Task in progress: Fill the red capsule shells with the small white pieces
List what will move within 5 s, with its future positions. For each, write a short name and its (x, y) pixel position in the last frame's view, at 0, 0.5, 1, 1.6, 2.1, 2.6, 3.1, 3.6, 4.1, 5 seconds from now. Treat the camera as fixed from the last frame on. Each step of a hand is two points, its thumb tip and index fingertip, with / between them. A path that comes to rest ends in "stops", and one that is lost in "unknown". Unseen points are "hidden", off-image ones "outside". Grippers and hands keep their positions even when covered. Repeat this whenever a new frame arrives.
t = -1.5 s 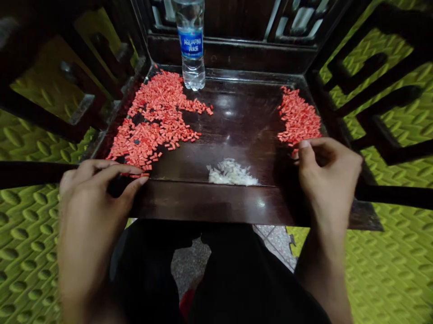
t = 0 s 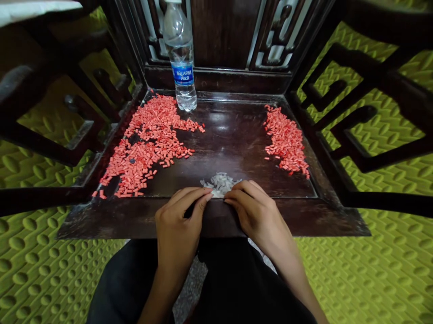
left hand: (207, 194)/(214, 192) (205, 192)/(211, 190) (206, 191)/(212, 190) (203, 189)/(206, 187) (203, 188)/(205, 187) (177, 178)/(171, 177) (177, 178)/(172, 180) (178, 177)/(176, 178) (178, 176)/(178, 180) (177, 178)/(180, 179)
right hand: (229, 199)/(223, 205) (282, 186)/(268, 169) (290, 182)/(283, 164) (270, 193)/(249, 181) (265, 193)/(246, 184) (197, 209)/(189, 186) (234, 186)/(218, 176) (211, 182)/(209, 184) (223, 173)/(221, 181) (220, 174)/(217, 177)

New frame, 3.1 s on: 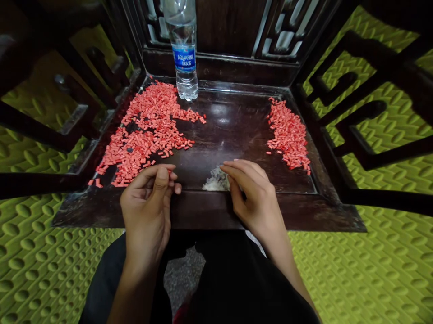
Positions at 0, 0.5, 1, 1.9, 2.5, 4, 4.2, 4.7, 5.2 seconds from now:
red capsule shell: (169, 171) hidden hidden hidden hidden (198, 186) (220, 191) (220, 188) (220, 188)
left hand: (175, 168)/(170, 170) (177, 167)/(175, 168) (177, 166)/(177, 170) (176, 168)/(179, 170) (178, 170)/(181, 170) (204, 186)/(198, 182) (225, 193)/(220, 190) (221, 186)/(220, 187) (222, 186)/(221, 188)
right hand: (234, 179)/(218, 169) (210, 175)/(209, 177) (223, 166)/(221, 174) (220, 166)/(217, 170) (232, 172)/(222, 171) (243, 178)/(240, 186) (244, 176)/(239, 182) (250, 173)/(242, 173) (248, 176)/(242, 175)

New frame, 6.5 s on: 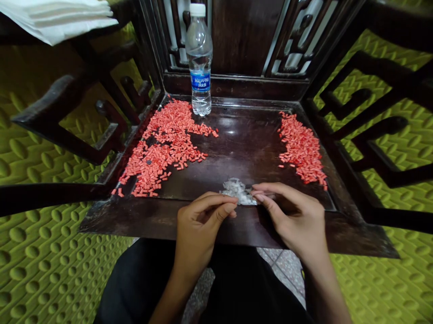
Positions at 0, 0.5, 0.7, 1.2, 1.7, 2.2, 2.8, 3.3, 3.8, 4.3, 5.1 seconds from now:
red capsule shell: (235, 204) (230, 201) (231, 202) (230, 200) (224, 199) (223, 199) (231, 199) (232, 202) (233, 203) (233, 205) (231, 208)
small white piece: hidden hidden hidden hidden hidden hidden (245, 195) (236, 199) (235, 201) (234, 203) (233, 206)
left hand: (237, 201)/(241, 202) (232, 199)/(232, 197) (234, 200)/(233, 198) (235, 199)/(233, 195) (226, 192)/(225, 193) (225, 192)/(223, 193) (233, 197)/(232, 199) (236, 199)/(233, 199) (235, 199)/(233, 199) (235, 201)/(234, 200) (232, 199)/(229, 203)
right hand: (259, 194)/(253, 192) (245, 202)/(244, 192) (244, 206)/(240, 197) (242, 205)/(238, 198) (242, 196)/(237, 196) (239, 197)/(237, 204) (247, 194)/(244, 190) (243, 199)/(233, 198) (242, 207)/(236, 199) (242, 206)/(234, 201) (238, 207)/(235, 213)

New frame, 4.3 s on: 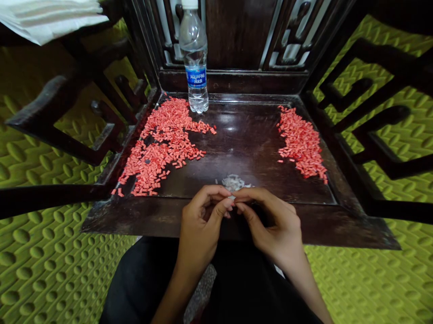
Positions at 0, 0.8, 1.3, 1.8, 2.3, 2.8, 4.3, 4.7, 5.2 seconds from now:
right hand: (241, 202)/(232, 198) (237, 204)/(233, 209) (239, 208)/(233, 214) (237, 208)/(231, 214) (237, 207)/(234, 216) (237, 208)/(235, 218) (238, 205)/(236, 216) (238, 201)/(235, 209) (236, 204)/(232, 209)

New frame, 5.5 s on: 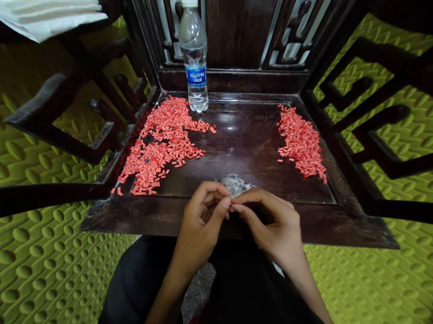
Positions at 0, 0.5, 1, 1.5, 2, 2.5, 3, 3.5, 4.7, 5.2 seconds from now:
red capsule shell: (231, 203) (232, 203) (232, 204) (278, 174) hidden hidden hidden hidden hidden hidden
red capsule shell: hidden hidden hidden hidden (158, 193) (163, 188) (167, 190) (171, 186) (210, 189) (216, 190)
left hand: (233, 197)/(229, 198) (234, 196)/(229, 198) (234, 197)/(228, 198) (174, 190)/(167, 184) (154, 191)/(155, 197) (158, 189)/(157, 193) (163, 189)/(161, 195) (171, 184)/(169, 189) (208, 187)/(208, 187) (217, 189)/(213, 187)
right hand: (235, 204)/(232, 208) (235, 204)/(234, 208) (233, 204)/(233, 209) (281, 175)/(281, 174) (254, 195)/(250, 184) (251, 204)/(242, 202) (254, 198)/(247, 199) (254, 199)/(249, 201) (265, 196)/(251, 193) (265, 193)/(249, 192)

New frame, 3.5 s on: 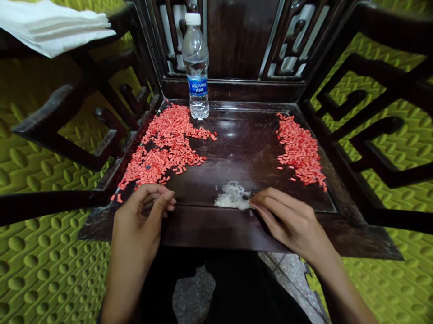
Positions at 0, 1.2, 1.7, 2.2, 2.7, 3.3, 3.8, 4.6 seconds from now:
red capsule shell: (172, 193) (211, 197) (216, 198) (220, 202) (230, 215) stops
left hand: (172, 191)/(170, 197) (209, 195)/(209, 194) (217, 198)/(214, 195) (219, 202)/(217, 201) (229, 216)/(234, 215) (227, 215)/(228, 212) (226, 215)/(227, 210) (225, 214)/(224, 212)
right hand: (255, 208)/(250, 209) (266, 205)/(252, 202) (266, 202)/(250, 200) (269, 200)/(257, 195) (238, 213)/(234, 205) (236, 214)/(229, 211) (234, 214)/(227, 212) (230, 212)/(226, 218)

